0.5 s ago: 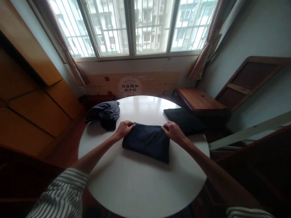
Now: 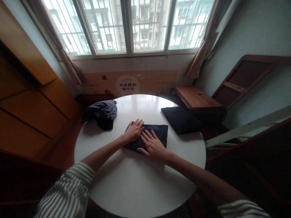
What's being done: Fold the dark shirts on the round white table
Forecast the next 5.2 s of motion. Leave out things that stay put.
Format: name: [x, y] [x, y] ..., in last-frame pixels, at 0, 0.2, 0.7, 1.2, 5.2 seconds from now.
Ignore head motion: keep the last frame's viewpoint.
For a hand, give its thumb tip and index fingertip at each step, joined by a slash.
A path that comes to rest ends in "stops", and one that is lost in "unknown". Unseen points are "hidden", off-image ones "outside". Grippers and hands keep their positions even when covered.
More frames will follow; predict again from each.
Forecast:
folded navy shirt: [147, 138] [147, 138] [146, 142] [147, 140] [181, 119]
gray polo shirt with white trim: [102, 110] [102, 110] [102, 110] [102, 110] [140, 129]
left hand: [143, 129]/[145, 124] [139, 126]/[141, 122] [136, 152]/[139, 145] [135, 129]/[134, 126] [126, 117]/[128, 116]
right hand: [138, 149]/[138, 135] [141, 159]/[142, 140] [152, 128]/[154, 125] [154, 135]/[159, 134] [151, 129]/[149, 125]

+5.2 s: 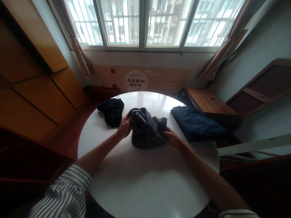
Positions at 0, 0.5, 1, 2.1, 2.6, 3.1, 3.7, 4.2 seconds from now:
gray polo shirt with white trim: [147, 129] [144, 137] [145, 137] [148, 140] [158, 127] [149, 114] [143, 132] [141, 142]
left hand: [134, 114]/[135, 113] [120, 106]/[123, 114] [123, 108]/[130, 114] [145, 128]/[138, 133] [125, 120]/[124, 121] [121, 66]/[119, 63] [130, 145]/[121, 150] [106, 142]/[104, 147]
right hand: [159, 130]/[157, 126] [161, 124]/[162, 126] [160, 126]/[160, 129] [144, 144]/[147, 137] unknown

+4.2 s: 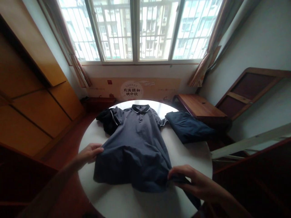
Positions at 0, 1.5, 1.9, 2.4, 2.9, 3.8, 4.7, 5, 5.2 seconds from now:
gray polo shirt with white trim: [139, 147] [146, 149] [146, 146] [143, 146] [145, 146] [145, 154] [145, 153] stops
left hand: [106, 149]/[104, 155] [137, 113]/[140, 109] [118, 192]/[125, 173] [100, 184]/[108, 177] [104, 175]/[109, 174] [87, 205]/[94, 201] [113, 109]/[113, 108] [104, 111]/[103, 108] [118, 111]/[118, 109]
right hand: [175, 184]/[169, 178] [159, 114]/[159, 110] [180, 198]/[170, 176] [195, 178]/[182, 172] [196, 170]/[185, 160] [211, 194]/[200, 183] [123, 157]/[120, 146] [123, 157]/[120, 146] unknown

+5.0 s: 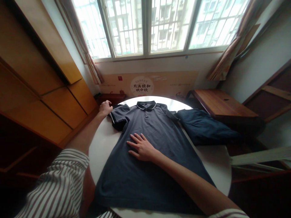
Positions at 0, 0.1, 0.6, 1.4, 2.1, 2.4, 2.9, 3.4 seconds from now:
gray polo shirt with white trim: [151, 151] [150, 151] [153, 148] [150, 151] [151, 150] [152, 151] [151, 150] [151, 143]
left hand: [112, 107]/[112, 104] [126, 107]/[126, 106] [139, 106]/[138, 103] [149, 115]/[144, 111] [149, 115]/[144, 111] [149, 115]/[144, 111] [139, 109]/[137, 105] [143, 109]/[145, 104]

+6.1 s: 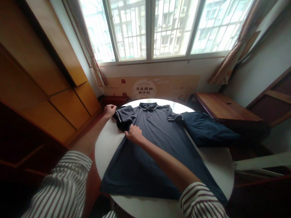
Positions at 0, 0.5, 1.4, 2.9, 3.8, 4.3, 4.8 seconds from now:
gray polo shirt with white trim: [156, 149] [155, 149] [154, 150] [155, 145] [155, 141] [154, 149] [154, 149]
crumpled black garment: [123, 125] [123, 125] [123, 125] [123, 125] [123, 125] [123, 125] [117, 124]
left hand: [116, 107]/[116, 108] [117, 107]/[116, 107] [126, 104]/[126, 101] [141, 103]/[141, 100] [124, 172]/[134, 169] [117, 151]/[121, 154] unknown
right hand: [123, 131]/[131, 128] [124, 134]/[129, 131] [126, 144]/[125, 141] [183, 101]/[180, 100] [207, 191]/[189, 179] [191, 186]/[183, 190] [140, 154]/[136, 146]

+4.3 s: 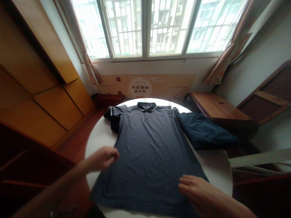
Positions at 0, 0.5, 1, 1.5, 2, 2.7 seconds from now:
crumpled black garment: [113, 123] [108, 125] [103, 128] [98, 126] stops
right hand: [191, 195]/[182, 200] [136, 160]/[131, 151] [136, 159]/[131, 150] [135, 160]/[130, 150] [132, 190]/[122, 168] [105, 212]/[109, 200]

